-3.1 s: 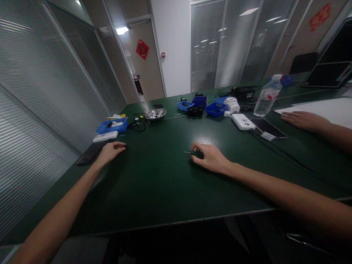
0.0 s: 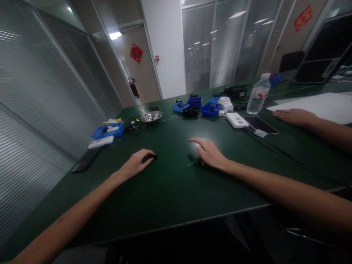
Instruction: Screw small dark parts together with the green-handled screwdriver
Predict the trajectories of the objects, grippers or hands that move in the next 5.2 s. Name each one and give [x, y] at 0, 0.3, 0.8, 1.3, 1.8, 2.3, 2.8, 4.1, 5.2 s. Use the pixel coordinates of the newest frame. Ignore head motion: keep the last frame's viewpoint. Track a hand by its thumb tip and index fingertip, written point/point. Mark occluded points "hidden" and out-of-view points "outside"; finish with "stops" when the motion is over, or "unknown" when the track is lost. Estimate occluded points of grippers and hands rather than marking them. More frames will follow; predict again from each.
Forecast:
green-handled screwdriver: [197, 161] [197, 162] [195, 160] [197, 162] [195, 163] [193, 157] [192, 155] [190, 161] [195, 151]
small black plastic part: [150, 157] [114, 156] [105, 155] [105, 156] [106, 157] [111, 156] [173, 158] [177, 161] [177, 157]
left hand: [152, 161]/[155, 156] [118, 157]/[117, 152] [107, 156]/[109, 154] [108, 155]/[109, 154] [106, 157]/[105, 155] [111, 157]/[111, 157] [175, 161]/[174, 159] [178, 162]/[183, 160] [178, 161]/[180, 158]
right hand: [197, 147]/[190, 141] [198, 147]/[189, 147] [198, 147]/[189, 148] [197, 148]/[190, 152] [197, 150]/[191, 154] [194, 150]/[190, 153] [189, 159]/[188, 153] [189, 164]/[185, 160] [192, 153]/[192, 150]

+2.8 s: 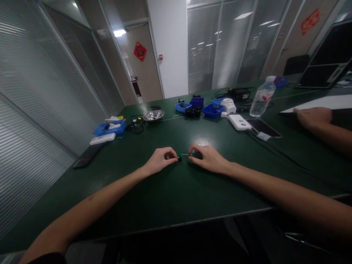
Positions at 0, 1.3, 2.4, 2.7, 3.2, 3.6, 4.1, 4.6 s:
small black plastic part: [175, 158] [179, 161] [178, 157] [144, 151] [108, 151] [109, 151] [112, 151] [113, 151]
left hand: [176, 160]/[176, 158] [180, 161]/[184, 159] [180, 160]/[182, 157] [143, 155]/[147, 150] [111, 153]/[111, 150] [107, 154]/[113, 150] [112, 152]/[113, 149] [115, 153]/[115, 149]
right hand: [191, 159]/[190, 153] [190, 164]/[187, 160] [194, 153]/[193, 151] stops

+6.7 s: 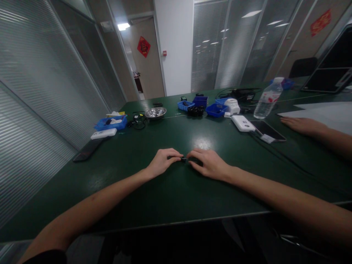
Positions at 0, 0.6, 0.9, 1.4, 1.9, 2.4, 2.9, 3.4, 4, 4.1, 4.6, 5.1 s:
green-handled screwdriver: [194, 160] [196, 154] [199, 149] [198, 150] [198, 150] [198, 151] [198, 151] [198, 151] [196, 157] [196, 157] [197, 158] [194, 159]
small black plastic part: [180, 159] [179, 159] [178, 160] [169, 156] [109, 145] [108, 146] [109, 145] [117, 143] [179, 162] stops
left hand: [181, 159]/[185, 158] [181, 161]/[186, 151] [182, 163]/[185, 160] [167, 159]/[173, 156] [112, 147]/[113, 143] [107, 147]/[110, 144] [107, 146]/[109, 143] [119, 145]/[122, 143] [181, 163]/[186, 154] [181, 163]/[186, 153] [180, 162]/[184, 159] [181, 163]/[186, 160]
right hand: [192, 163]/[188, 159] [193, 156]/[190, 153] [195, 152]/[194, 149] [195, 152]/[193, 150] [194, 153]/[192, 151] [194, 153]/[192, 151] [194, 153]/[192, 151] [194, 154]/[192, 151] [193, 161]/[190, 157] [194, 161]/[191, 158] [195, 161]/[192, 160] [191, 163]/[187, 160]

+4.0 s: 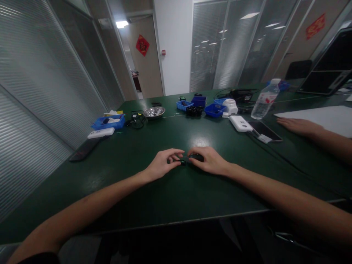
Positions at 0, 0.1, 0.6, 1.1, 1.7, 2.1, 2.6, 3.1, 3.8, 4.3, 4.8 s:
green-handled screwdriver: [194, 157] [194, 157] [196, 158] [193, 159] [197, 151] stops
small black plastic part: [178, 161] [177, 160] [176, 160] [177, 161] [177, 162] [181, 158] [115, 143] [104, 145] stops
left hand: [180, 163]/[184, 153] [180, 163]/[184, 153] [178, 162]/[183, 159] [179, 162]/[184, 160] [178, 163]/[182, 160] [182, 161]/[184, 159] [117, 146]/[119, 141] [104, 145]/[106, 144] [103, 145]/[104, 142] stops
right hand: [191, 160]/[188, 157] [192, 160]/[189, 157] [193, 161]/[190, 160] [189, 163]/[186, 160] [194, 153]/[193, 151] stops

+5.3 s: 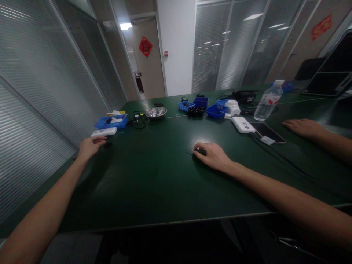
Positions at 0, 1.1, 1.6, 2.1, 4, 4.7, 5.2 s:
small black plastic part: [108, 144] [108, 144] [108, 144] [108, 144] [107, 144] [163, 150] [177, 156]
tiny green circuit board: hidden [106, 139] [107, 138] [108, 142] hidden hidden [181, 157]
left hand: [105, 142]/[105, 139] [103, 139]/[102, 139] [104, 141]/[103, 139] [106, 143]/[105, 141] [108, 142]/[106, 143] [161, 152]/[166, 150] [177, 159]/[179, 158]
right hand: [195, 153]/[195, 151] [195, 154]/[194, 151] [195, 154]/[195, 151] [196, 154]/[195, 152] [196, 154]/[195, 151] [193, 156]/[192, 153] [192, 159]/[189, 156]

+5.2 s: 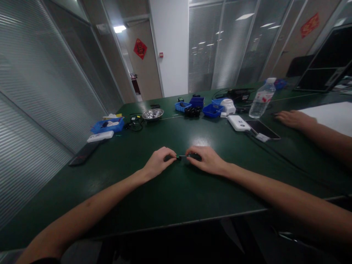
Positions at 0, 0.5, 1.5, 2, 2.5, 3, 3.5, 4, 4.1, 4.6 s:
green-handled screwdriver: [192, 156] [192, 157] [187, 160] [185, 164] [185, 163] [192, 155] stops
small black plastic part: [174, 158] [175, 159] [177, 160] [175, 164] [175, 163] [176, 163] [174, 164] [154, 154] [146, 150] [160, 152]
tiny green circuit board: [178, 158] hidden hidden hidden hidden [176, 160] [179, 157] [163, 153] [163, 153] hidden
left hand: [175, 160]/[177, 159] [176, 160]/[181, 157] [176, 160]/[181, 158] [176, 164]/[180, 163] [177, 166]/[181, 165] [178, 166]/[182, 152] [178, 166]/[177, 164] [157, 157]/[158, 153] [148, 153]/[149, 149] [164, 155]/[165, 153]
right hand: [189, 159]/[186, 156] [190, 161]/[187, 158] [186, 163]/[182, 159] [189, 165]/[179, 161] [184, 167]/[180, 164] [189, 157]/[186, 155] stops

